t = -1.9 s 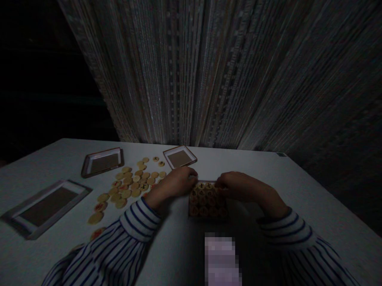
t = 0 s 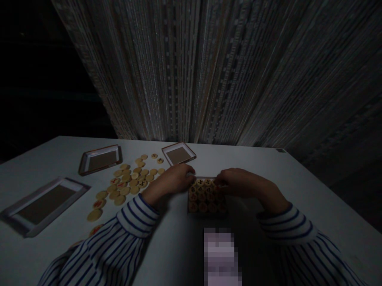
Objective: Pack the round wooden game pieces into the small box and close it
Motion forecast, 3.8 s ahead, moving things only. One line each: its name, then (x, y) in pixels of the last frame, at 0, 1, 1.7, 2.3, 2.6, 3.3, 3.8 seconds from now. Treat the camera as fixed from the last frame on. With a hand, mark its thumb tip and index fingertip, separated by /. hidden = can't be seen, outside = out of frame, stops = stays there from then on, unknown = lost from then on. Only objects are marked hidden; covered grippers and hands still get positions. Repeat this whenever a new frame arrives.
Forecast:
right hand: (224, 189)/(219, 189) (225, 197)/(219, 197) (225, 197)/(220, 196) (224, 197)/(219, 197) (225, 197)/(219, 195) (222, 185)/(217, 186) (224, 186)/(218, 189)

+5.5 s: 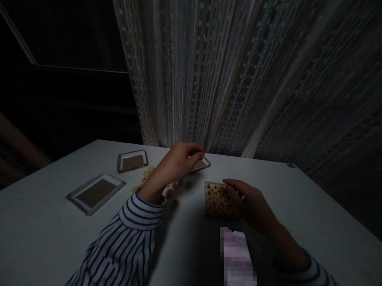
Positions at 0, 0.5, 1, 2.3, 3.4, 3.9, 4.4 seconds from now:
round wooden piece with red character: (133, 205) (133, 205) (133, 205) (133, 205) (131, 199) (136, 182) (137, 182)
left hand: (204, 154)/(206, 155) (176, 163)/(179, 165) (121, 177)/(126, 179) (126, 197)/(130, 198) (126, 200)/(135, 199) (128, 184)/(139, 179) (128, 184)/(138, 181)
right hand: (228, 187)/(221, 183) (231, 197)/(226, 195) (231, 202)/(226, 196) (167, 192)/(165, 193) (156, 197)/(156, 198) (154, 195)/(154, 196) (153, 195)/(152, 197)

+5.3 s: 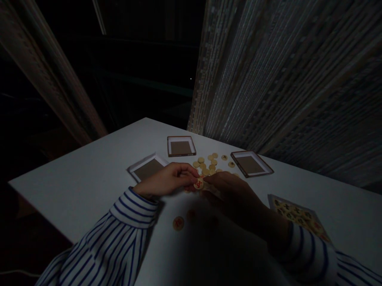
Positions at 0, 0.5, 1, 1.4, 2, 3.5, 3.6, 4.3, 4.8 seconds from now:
round wooden piece with red character: (199, 184) (199, 187) (200, 189) (200, 193) (197, 198) (192, 201) stops
left hand: (198, 181)/(200, 179) (200, 181)/(196, 180) (192, 165)/(190, 170) (188, 163)/(187, 166) (187, 165)/(187, 169) (189, 166)/(188, 170) stops
right hand: (206, 192)/(204, 187) (201, 192)/(199, 187) (202, 193)/(202, 191) (202, 195)/(205, 196) (197, 202)/(203, 203) (196, 200)/(203, 196) (200, 197)/(205, 194) (204, 193)/(207, 194) (205, 197)/(206, 196)

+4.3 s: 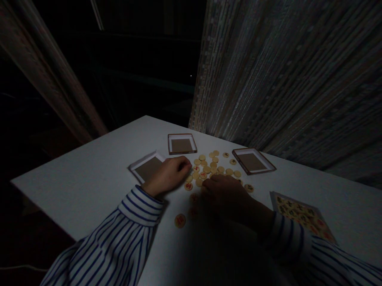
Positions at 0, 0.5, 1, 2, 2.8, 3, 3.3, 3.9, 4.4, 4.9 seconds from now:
round wooden piece with black character: hidden (205, 188) (208, 178) (208, 173) (208, 174) (209, 174) (209, 174) (209, 171) (209, 171) (209, 175)
left hand: (191, 165)/(191, 170) (191, 165)/(191, 169) (193, 166)/(194, 170) (205, 180)/(207, 169) (208, 178)/(209, 171) (208, 178)/(209, 171) (208, 179)/(210, 170) (207, 174)/(211, 168) (206, 171)/(208, 168) (207, 173)/(206, 170)
right hand: (205, 191)/(209, 192) (206, 194)/(208, 194) (209, 188)/(206, 183) (211, 172)/(206, 172) (212, 173)/(208, 173) (212, 172)/(209, 173) (213, 173)/(210, 172) (214, 174)/(209, 167) (211, 176)/(208, 170) (211, 181)/(206, 173)

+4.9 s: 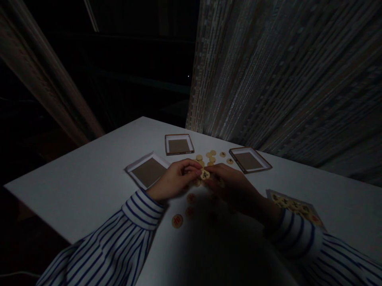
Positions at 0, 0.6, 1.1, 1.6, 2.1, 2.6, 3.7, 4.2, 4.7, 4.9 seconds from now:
round wooden piece with black character: (205, 175) (207, 180) (207, 191) (204, 198) stops
round wooden piece with red character: (204, 169) (204, 169) (204, 169) (204, 169) (204, 169) (204, 169) (204, 168) (200, 163) (200, 166) (199, 166)
left hand: (203, 173)/(203, 170) (197, 166)/(197, 164) (193, 165)/(195, 164) (188, 164)/(191, 162) (189, 166)/(192, 164) (192, 168)/(194, 167) (193, 168)/(195, 167) (195, 169)/(196, 164) (198, 171)/(198, 163) (199, 171)/(198, 163)
right hand: (207, 181)/(202, 173) (210, 186)/(204, 180) (209, 195)/(209, 195) (206, 199)/(211, 201) (212, 184)/(210, 181) (209, 171)/(205, 166) (206, 170)/(203, 167) (202, 165)/(199, 167) stops

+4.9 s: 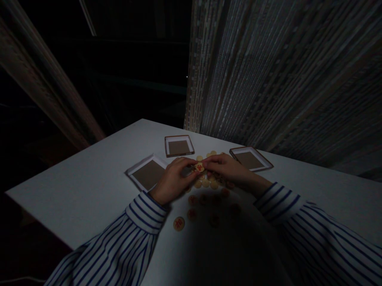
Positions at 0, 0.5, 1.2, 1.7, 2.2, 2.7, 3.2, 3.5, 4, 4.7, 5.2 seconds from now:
round wooden piece with red character: (199, 168) (201, 168) (202, 167) (201, 165) (202, 168) (203, 175) (200, 185) (198, 188) (199, 190) (199, 192) hidden
left hand: (199, 172)/(199, 164) (201, 173)/(200, 166) (200, 170)/(202, 163) (199, 167)/(199, 162) (199, 167)/(201, 165) (201, 172)/(201, 169) (188, 164)/(191, 165) (187, 163)/(189, 165) (187, 164)/(189, 164) (188, 169)/(190, 169) (191, 179)/(192, 174)
right hand: (202, 165)/(198, 169) (204, 165)/(199, 168) (205, 166)/(203, 164) (205, 169)/(201, 163) (204, 172)/(197, 166) (205, 179)/(198, 173) (200, 188)/(199, 184) (201, 191)/(202, 190) (201, 192)/(202, 193) (200, 193)/(204, 192) (199, 192)/(201, 185)

